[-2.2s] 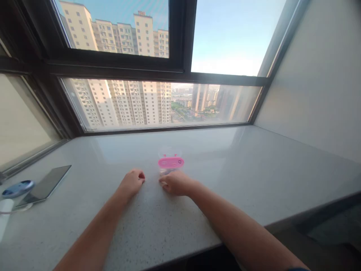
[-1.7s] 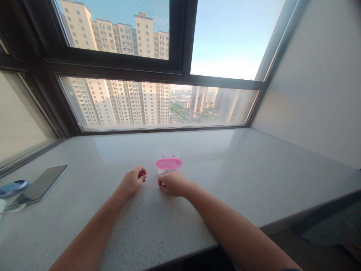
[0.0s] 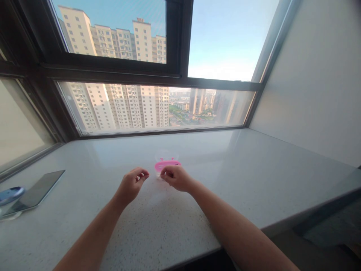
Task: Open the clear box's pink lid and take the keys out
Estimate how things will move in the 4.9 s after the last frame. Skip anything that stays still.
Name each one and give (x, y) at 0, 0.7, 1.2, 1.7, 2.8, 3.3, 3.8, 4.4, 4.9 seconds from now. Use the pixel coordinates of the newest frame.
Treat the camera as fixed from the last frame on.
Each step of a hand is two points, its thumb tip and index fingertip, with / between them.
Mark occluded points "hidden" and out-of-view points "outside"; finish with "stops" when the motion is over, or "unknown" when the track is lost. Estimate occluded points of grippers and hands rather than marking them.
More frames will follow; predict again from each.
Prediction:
left hand: (148, 175)/(149, 177) (148, 176)/(148, 178) (148, 176)/(148, 179) (146, 174)/(146, 174) (144, 172)/(145, 172) stops
right hand: (164, 177)/(162, 178) (165, 176)/(164, 177) (165, 174)/(164, 175) (167, 171)/(166, 172) stops

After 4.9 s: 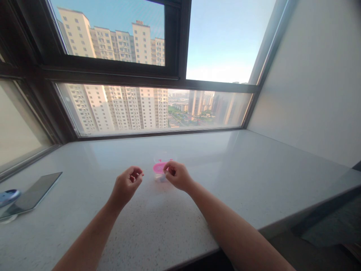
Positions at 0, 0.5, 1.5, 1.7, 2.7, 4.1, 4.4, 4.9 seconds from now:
left hand: (142, 175)/(142, 175) (143, 175)/(142, 175) (143, 177)/(144, 176) (144, 177)/(143, 177) (146, 178)/(147, 177) (148, 178)/(148, 178) (149, 178)/(149, 179) (153, 181)/(154, 182)
right hand: (167, 173)/(166, 174) (166, 174)/(165, 174) (165, 174)/(163, 174) (165, 174)/(164, 175) (165, 174)/(164, 175) (165, 174)/(164, 175) (164, 174)/(163, 175) (160, 178)/(159, 179)

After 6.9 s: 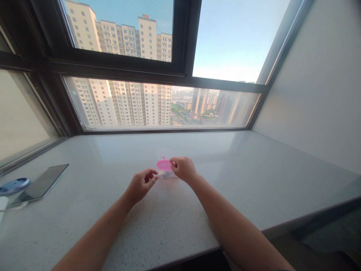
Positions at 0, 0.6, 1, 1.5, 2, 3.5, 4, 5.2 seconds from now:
right hand: (173, 164)/(171, 166) (174, 163)/(173, 163) (175, 159)/(174, 160) (176, 157)/(175, 159) (174, 160)/(170, 160) (182, 151)/(175, 157) (171, 166)/(165, 162) (166, 181)/(162, 163)

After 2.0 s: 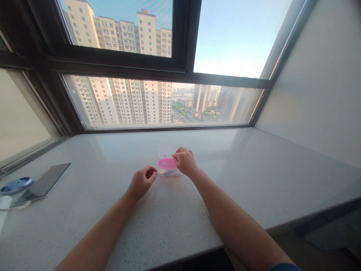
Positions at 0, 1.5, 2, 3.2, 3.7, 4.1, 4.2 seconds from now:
clear box with pink lid: (169, 165) (167, 167) (168, 169) (166, 168) (191, 147) (201, 143) hidden
right hand: (175, 158)/(172, 158) (184, 149)/(176, 155) (172, 164)/(166, 160) (168, 179)/(163, 161) (190, 153)/(193, 144) (197, 146)/(207, 136) (192, 148)/(199, 137)

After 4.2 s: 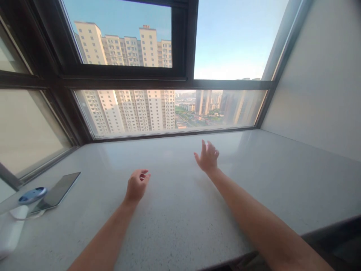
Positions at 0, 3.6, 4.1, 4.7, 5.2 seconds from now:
dark smartphone: (59, 190) (59, 190) (59, 190) (71, 185) (72, 181)
left hand: (150, 174)/(149, 172) (72, 170)/(51, 171) (27, 177)/(17, 174) (77, 178)/(54, 180) (81, 179)/(59, 182)
right hand: (197, 154)/(203, 142) (188, 171)/(188, 171) stops

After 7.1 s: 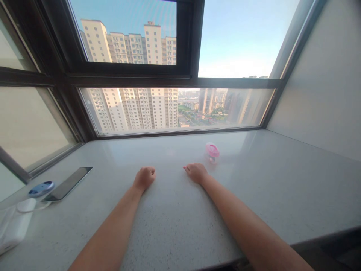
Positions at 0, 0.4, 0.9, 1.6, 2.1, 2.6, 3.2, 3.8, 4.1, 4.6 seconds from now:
right hand: (184, 167)/(188, 172) (185, 167)/(188, 171) (185, 167)/(188, 171) (189, 169)/(190, 175) (189, 169)/(190, 175) (189, 171)/(190, 176) (188, 173)/(190, 175) (188, 173)/(190, 175) (189, 170)/(190, 172) (207, 155)/(215, 146)

